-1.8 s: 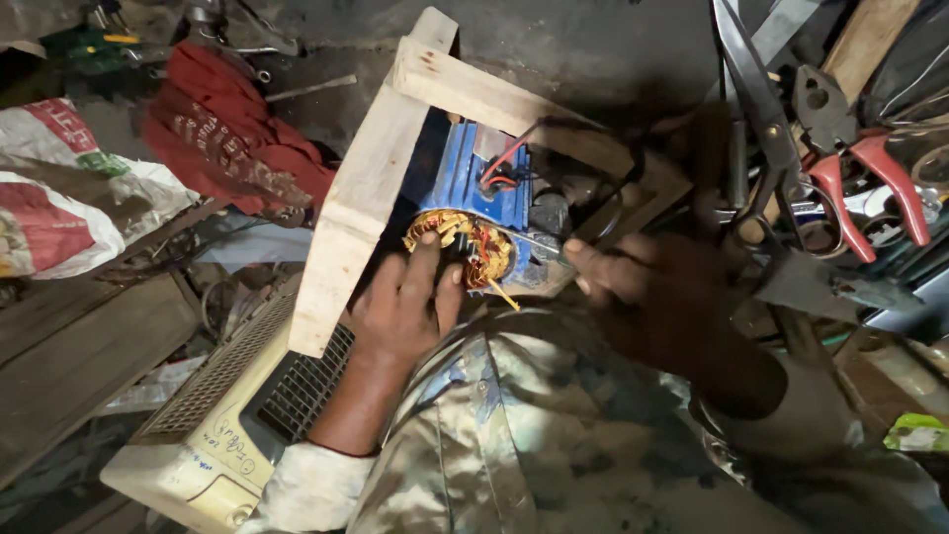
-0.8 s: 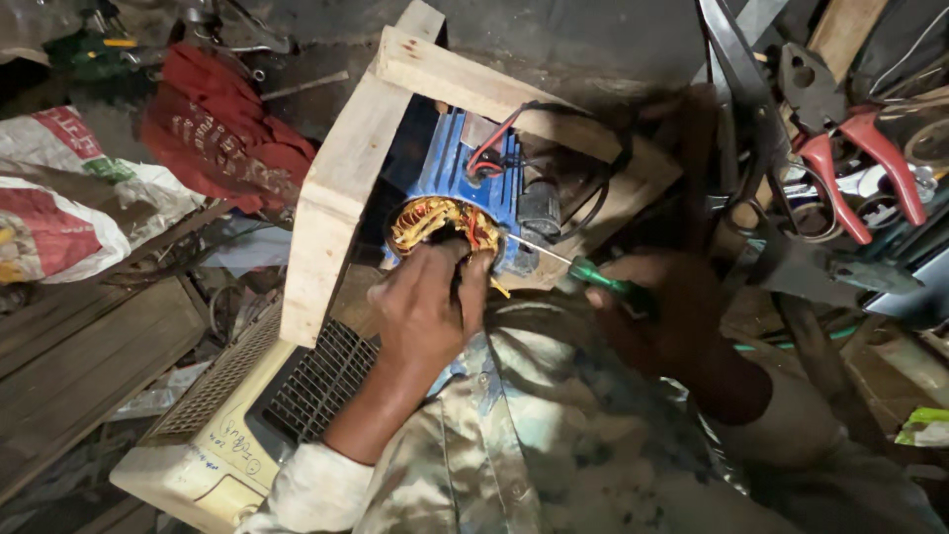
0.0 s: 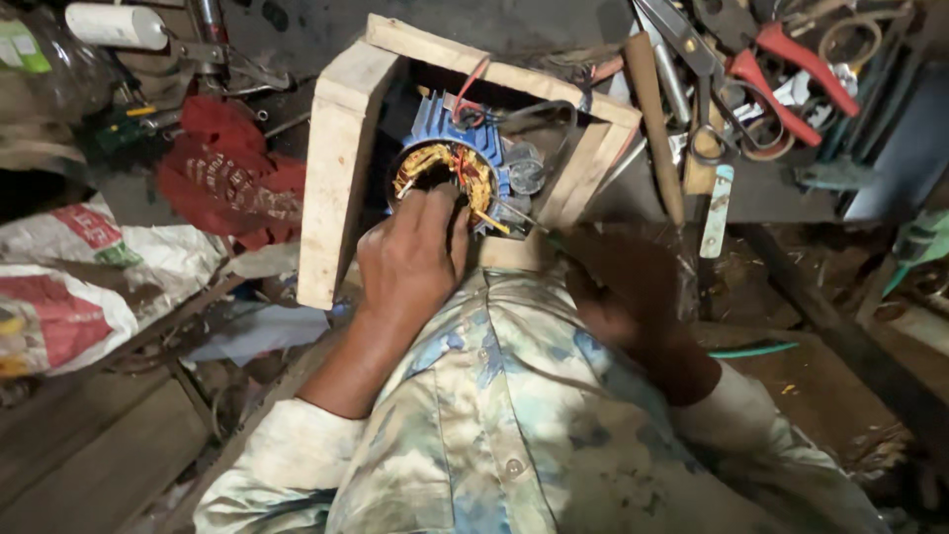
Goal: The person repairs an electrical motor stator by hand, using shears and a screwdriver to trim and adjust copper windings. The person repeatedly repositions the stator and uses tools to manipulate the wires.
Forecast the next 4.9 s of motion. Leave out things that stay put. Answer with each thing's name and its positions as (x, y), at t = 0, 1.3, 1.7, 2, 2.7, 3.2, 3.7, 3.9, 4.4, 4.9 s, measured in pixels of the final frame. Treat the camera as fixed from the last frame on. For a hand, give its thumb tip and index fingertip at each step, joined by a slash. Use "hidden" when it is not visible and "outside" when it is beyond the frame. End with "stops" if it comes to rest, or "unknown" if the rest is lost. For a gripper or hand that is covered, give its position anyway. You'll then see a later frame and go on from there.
green-handled screwdriver: (555, 240) (493, 254) (474, 260) (463, 257) (465, 248) (476, 250) (463, 247) (465, 248) (499, 274) (496, 262)
blue motor stator with copper windings: (449, 166) (442, 189) (442, 187) (436, 192) (434, 196) (435, 203) (434, 205) (436, 208) (436, 216) (411, 223)
wooden frame stand: (463, 160) (461, 165) (459, 167) (449, 177) (446, 177) (444, 186) (442, 188) (445, 194) (445, 203) (418, 215)
left hand: (464, 213)/(452, 198) (365, 224)/(355, 186) (371, 224)/(363, 186) (373, 230)/(368, 191) (378, 229)/(373, 194) (382, 233)/(379, 199) (383, 229)/(378, 200) (385, 232)/(381, 205) (389, 234)/(387, 205) (390, 235)/(375, 202)
right hand: (570, 266)/(560, 241) (503, 271)/(506, 254) (477, 277)/(489, 253) (460, 274)/(471, 249) (462, 264)/(470, 244) (471, 264)/(483, 243) (458, 261)/(470, 239) (458, 261)/(470, 237) (493, 283)/(505, 258) (500, 279)/(498, 247)

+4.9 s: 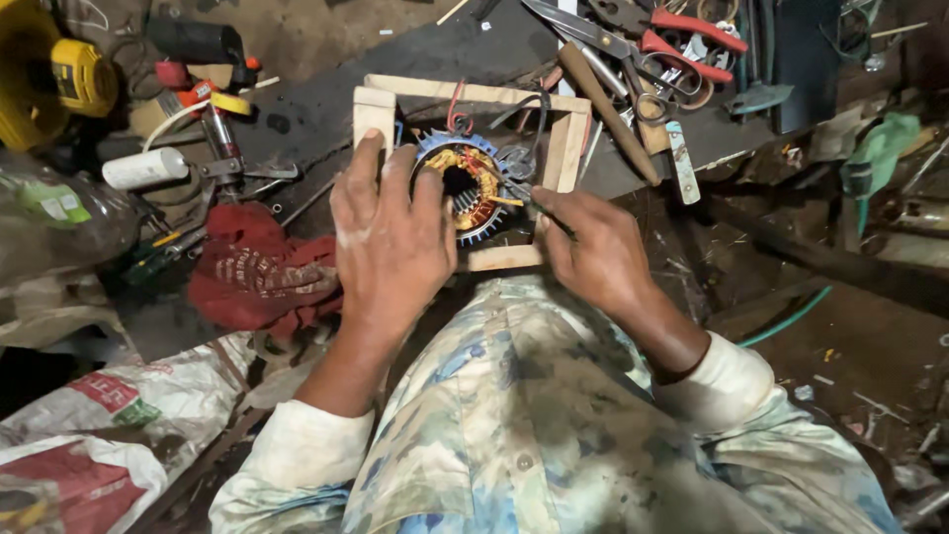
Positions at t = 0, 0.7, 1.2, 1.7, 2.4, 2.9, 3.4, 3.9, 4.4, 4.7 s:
green-handled screwdriver: (537, 205) (507, 216) (488, 223) (511, 212) (541, 200) (552, 208) (543, 216) (506, 225) (495, 222) (500, 221)
blue motor stator with copper windings: (460, 184) (440, 195) (434, 197) (444, 198) (457, 183) (463, 181) (468, 178) (468, 191) stops
wooden frame stand: (464, 175) (441, 188) (433, 197) (446, 192) (465, 173) (470, 167) (476, 165) (474, 177) (468, 177) (467, 182)
left hand: (444, 203)/(428, 172) (437, 211)/(422, 181) (442, 216)/(420, 183) (438, 219)/(421, 184) (437, 210)/(427, 178) (437, 207)/(430, 180) (445, 201)/(436, 175) (475, 97)/(471, 83) (471, 92)/(466, 85) (475, 128)/(474, 124)
right hand: (544, 220)/(535, 190) (510, 216)/(505, 196) (477, 266)/(491, 212) (517, 232)/(523, 208) (546, 209)/(552, 196) (547, 214)/(548, 202) (546, 224)/(542, 213) (511, 238)/(504, 235) (496, 224)/(500, 227) (502, 214)/(496, 225)

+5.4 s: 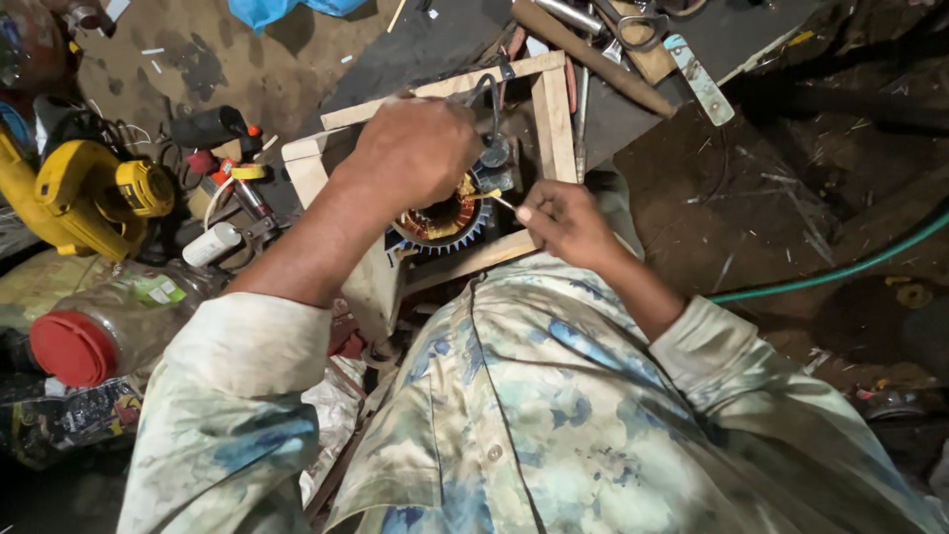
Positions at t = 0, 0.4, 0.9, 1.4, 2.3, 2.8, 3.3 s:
green-handled screwdriver: (515, 208) (538, 200) (509, 205) (505, 200) (516, 193) (544, 184) (557, 179)
left hand: (461, 151)/(451, 156) (447, 161)/(453, 155) (422, 154)/(431, 149) (420, 158)/(437, 148) (451, 159)/(456, 155) (455, 150)/(450, 152) (460, 176)/(453, 173)
right hand: (517, 211)/(527, 218) (545, 207)/(552, 215) (510, 213)/(512, 213) (504, 206)/(506, 211) (478, 177)/(508, 192) (538, 178)/(553, 197) (553, 177)/(567, 194)

